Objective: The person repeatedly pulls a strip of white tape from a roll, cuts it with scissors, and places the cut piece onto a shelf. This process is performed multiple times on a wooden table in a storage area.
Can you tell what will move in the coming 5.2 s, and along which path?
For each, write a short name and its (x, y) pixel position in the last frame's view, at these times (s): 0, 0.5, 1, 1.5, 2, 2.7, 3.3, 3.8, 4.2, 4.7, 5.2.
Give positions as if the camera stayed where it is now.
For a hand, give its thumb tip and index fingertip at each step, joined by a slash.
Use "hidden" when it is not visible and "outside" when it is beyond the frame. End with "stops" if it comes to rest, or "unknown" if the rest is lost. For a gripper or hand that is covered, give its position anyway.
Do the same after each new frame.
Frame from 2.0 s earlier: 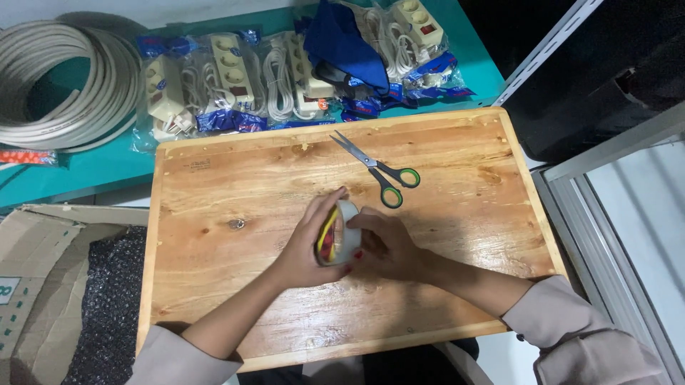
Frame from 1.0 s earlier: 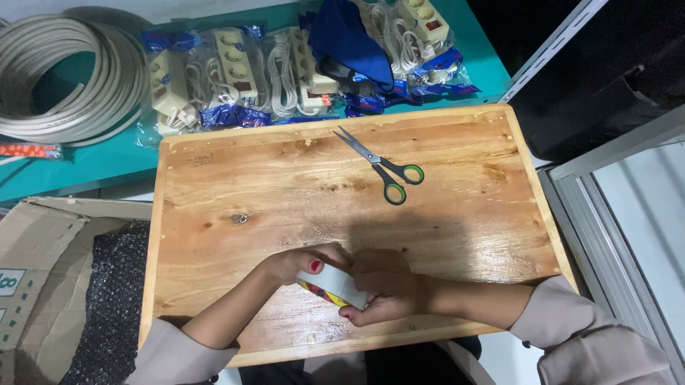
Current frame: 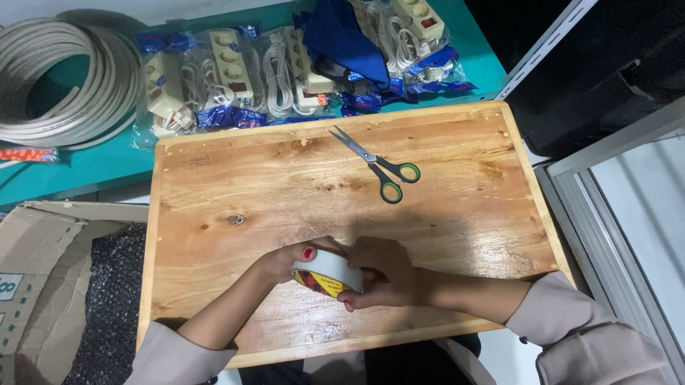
roll of clear-white tape with yellow core: (329, 274) (308, 266) (318, 279) (330, 272) (355, 274) (351, 271) (354, 257) (356, 274) (349, 286) (348, 291) (341, 268)
left hand: (312, 259)/(346, 265) (284, 252)/(334, 268) (300, 260)/(347, 280) (307, 240)/(334, 254) (318, 217)/(349, 203) (356, 294)/(360, 242) (366, 275)/(361, 232) (360, 301)/(368, 247) (361, 317)/(376, 267) (358, 320)/(368, 266) (352, 294)/(357, 223)
right hand: (339, 301)/(349, 269) (347, 260)/(337, 253) (342, 277)/(349, 268) (359, 264)/(359, 256) (370, 252)/(380, 257) (371, 254)/(372, 243) (391, 272)/(373, 261) (408, 294)/(393, 293) (383, 272)/(388, 267) (367, 261)/(388, 261) (378, 183)/(395, 166)

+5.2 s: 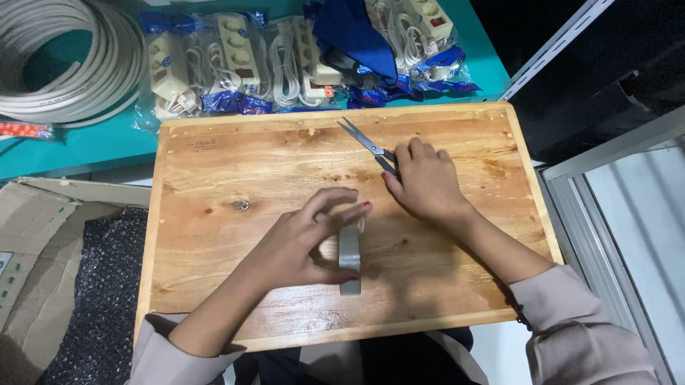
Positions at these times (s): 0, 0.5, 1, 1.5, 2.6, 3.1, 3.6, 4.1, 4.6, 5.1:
roll of clear-white tape with yellow core: (350, 257) (345, 243) (347, 244) (345, 247) (349, 255) (352, 259) (348, 252) (335, 233) (324, 237) (324, 237)
scissors with black and green handles: (383, 155) (391, 166) (407, 194) (421, 207) (406, 230) (405, 236) (431, 213) (417, 208) (406, 210) (406, 210)
small cut piece of clear tape: hidden hidden hidden hidden hidden hidden (333, 172) (300, 146) (314, 167) (305, 163)
left hand: (359, 282)/(368, 212) (351, 251)/(357, 190) (350, 252)/(353, 184) (354, 260)/(352, 184) (356, 276)/(362, 211) (358, 280)/(367, 212) (349, 270)/(331, 162) (314, 237)/(298, 139) (302, 242)/(316, 164) (305, 225)/(312, 169)
right hand: (384, 177)/(401, 161) (412, 191)/(414, 171) (438, 188)/(419, 190) (439, 246)/(411, 223) (462, 243)/(415, 215) (457, 231)/(416, 220) (471, 238)/(451, 200) (449, 234)/(444, 205) (359, 203)/(356, 172) (306, 171)/(299, 168)

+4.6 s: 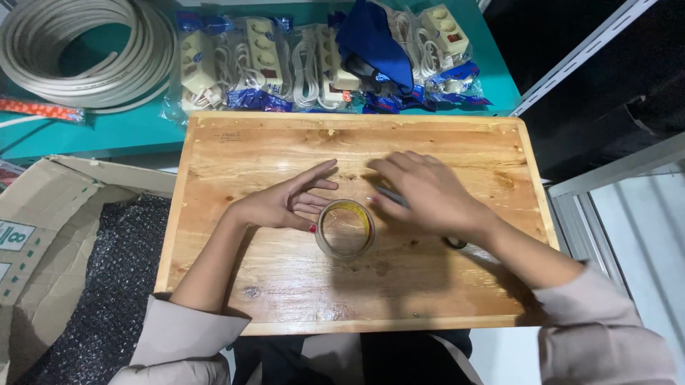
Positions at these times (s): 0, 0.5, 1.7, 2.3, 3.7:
small cut piece of clear tape: (331, 164) (324, 159) (326, 161) (330, 162) (309, 107)
left hand: (314, 234)/(332, 161) (320, 217)/(330, 165) (314, 173)/(327, 164) (339, 220)/(329, 160) (301, 144)/(294, 134)
right hand: (373, 199)/(371, 171) (325, 166)/(318, 164) (334, 163)/(334, 156) (329, 170)/(339, 152) (314, 116)/(315, 112)

